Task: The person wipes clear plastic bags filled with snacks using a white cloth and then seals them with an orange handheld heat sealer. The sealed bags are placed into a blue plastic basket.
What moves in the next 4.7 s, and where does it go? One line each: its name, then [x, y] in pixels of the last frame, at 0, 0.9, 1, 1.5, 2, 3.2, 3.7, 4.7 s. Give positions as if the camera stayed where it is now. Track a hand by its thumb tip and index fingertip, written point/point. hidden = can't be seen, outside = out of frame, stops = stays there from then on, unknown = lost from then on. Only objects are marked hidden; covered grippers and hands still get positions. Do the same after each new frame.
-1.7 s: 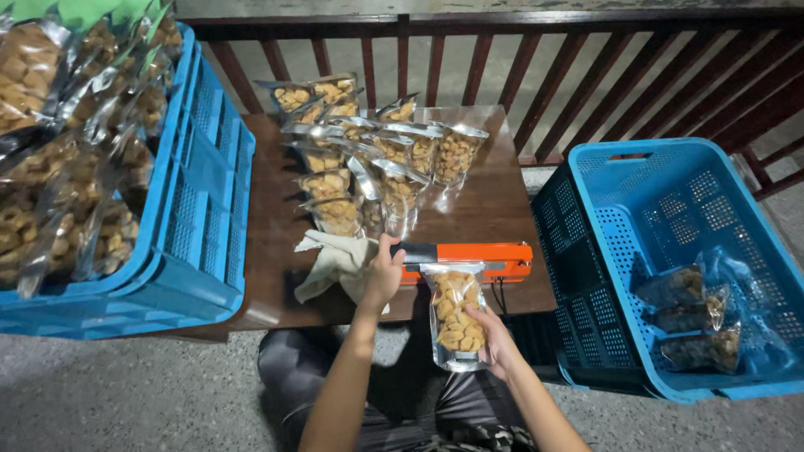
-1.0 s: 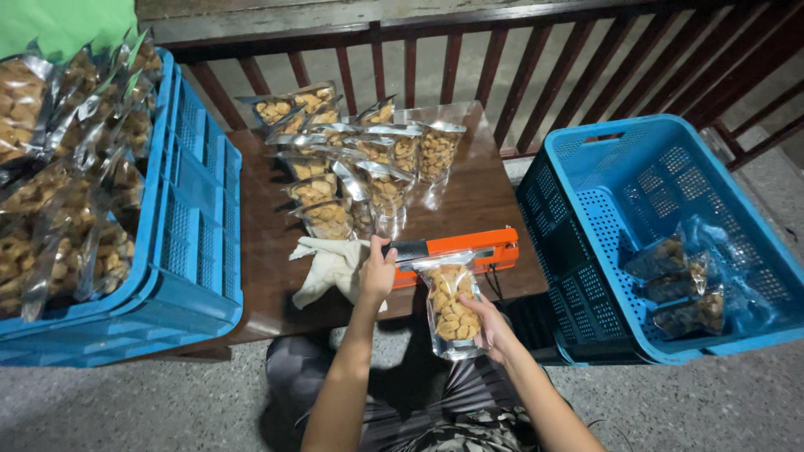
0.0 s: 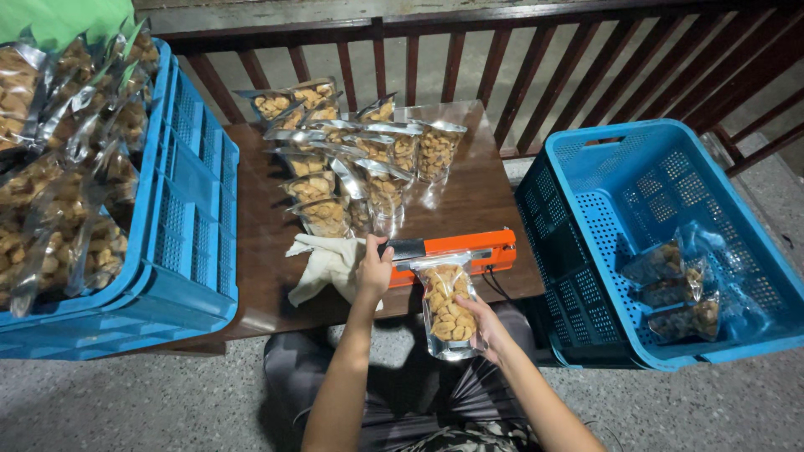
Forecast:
clear bag of snacks: [448, 308] [448, 312] [452, 309] [498, 304] [688, 281] hidden [614, 258] [638, 266]
blue plastic basket: [656, 244] [656, 244] [656, 244] [656, 244] [656, 244] [646, 267] [644, 276] [654, 281]
left hand: [390, 248]/[382, 239] [393, 241]/[385, 233] [394, 240]/[386, 230] [497, 302]/[474, 270] [681, 309]/[701, 250] [644, 416]/[623, 387] [662, 332]/[636, 313] [551, 203]/[553, 193]
right hand: [458, 297]/[448, 291] [468, 303]/[448, 302] [471, 303]/[452, 298] [526, 312]/[514, 292] [738, 297]/[751, 245] [625, 354]/[611, 331] [644, 256]/[648, 239] [590, 219]/[578, 208]

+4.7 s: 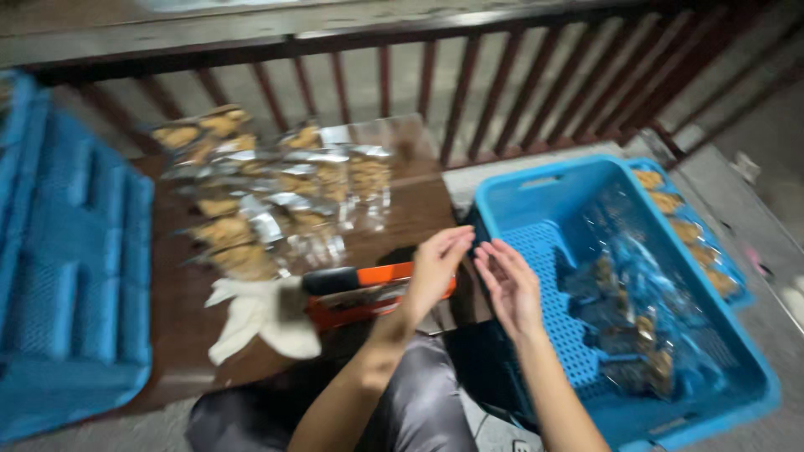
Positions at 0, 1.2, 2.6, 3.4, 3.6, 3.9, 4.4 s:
clear bag of snacks: [310, 229] [319, 238] [376, 346] stops
left hand: [465, 240]/[469, 228] [290, 244]/[295, 231] [304, 271]/[302, 259] [303, 286]/[298, 272] [300, 291]/[297, 276] stops
right hand: [504, 257]/[495, 243] [335, 220]/[335, 207] [372, 339]/[375, 332] [369, 329]/[373, 325] stops

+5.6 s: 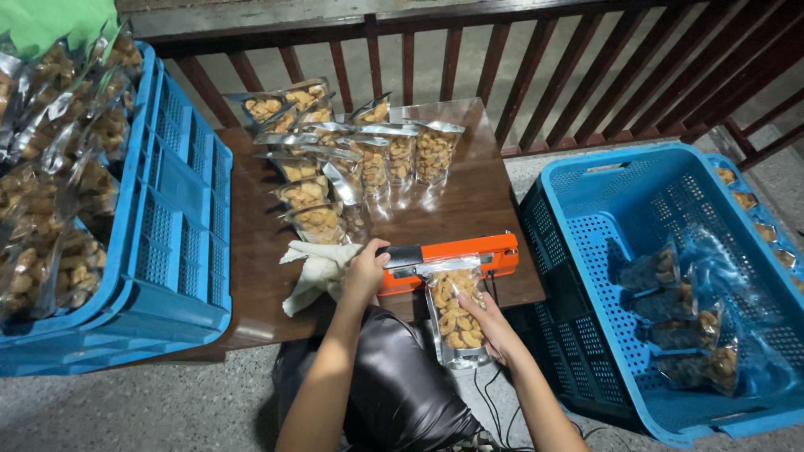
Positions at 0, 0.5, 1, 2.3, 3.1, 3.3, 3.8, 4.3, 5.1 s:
orange heat sealer: [448, 261] [447, 262] [430, 270] stops
clear bag of snacks: [457, 313] [457, 314] [492, 321] [601, 362] [609, 373] [601, 356] [708, 278] [628, 250] hidden
left hand: [387, 254]/[386, 243] [386, 253]/[384, 243] [423, 251]/[407, 229] [616, 353]/[584, 270] [607, 324]/[575, 249] [605, 342]/[575, 259] [667, 292]/[676, 257] [581, 275]/[586, 269] [459, 213]/[463, 205]
right hand: [463, 297]/[459, 294] [462, 300]/[459, 295] [499, 310]/[492, 302] [621, 376]/[605, 337] [626, 386]/[600, 343] [610, 373]/[611, 332] [708, 288]/[711, 256] [626, 240]/[633, 227] [549, 201]/[551, 183]

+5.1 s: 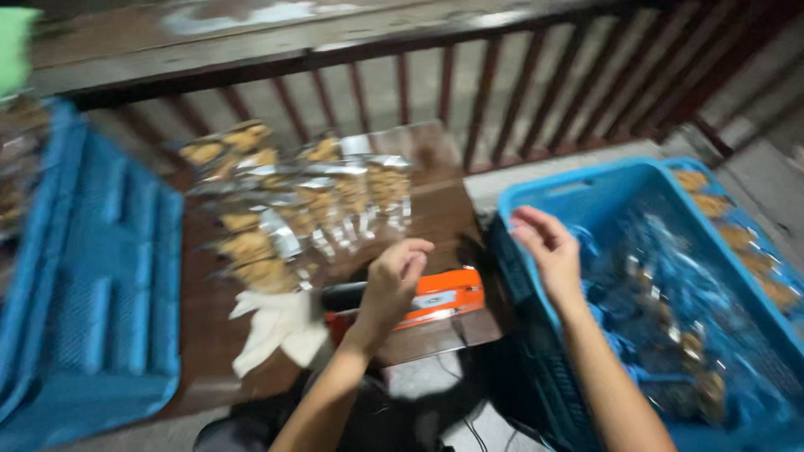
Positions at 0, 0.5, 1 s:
clear bag of snacks: [286, 244] [277, 241] [270, 237]
left hand: [420, 256]/[424, 247] [282, 253]/[277, 244] [267, 270]/[206, 232]
right hand: [520, 234]/[522, 214] [291, 264]/[289, 232] [325, 224]/[309, 209]

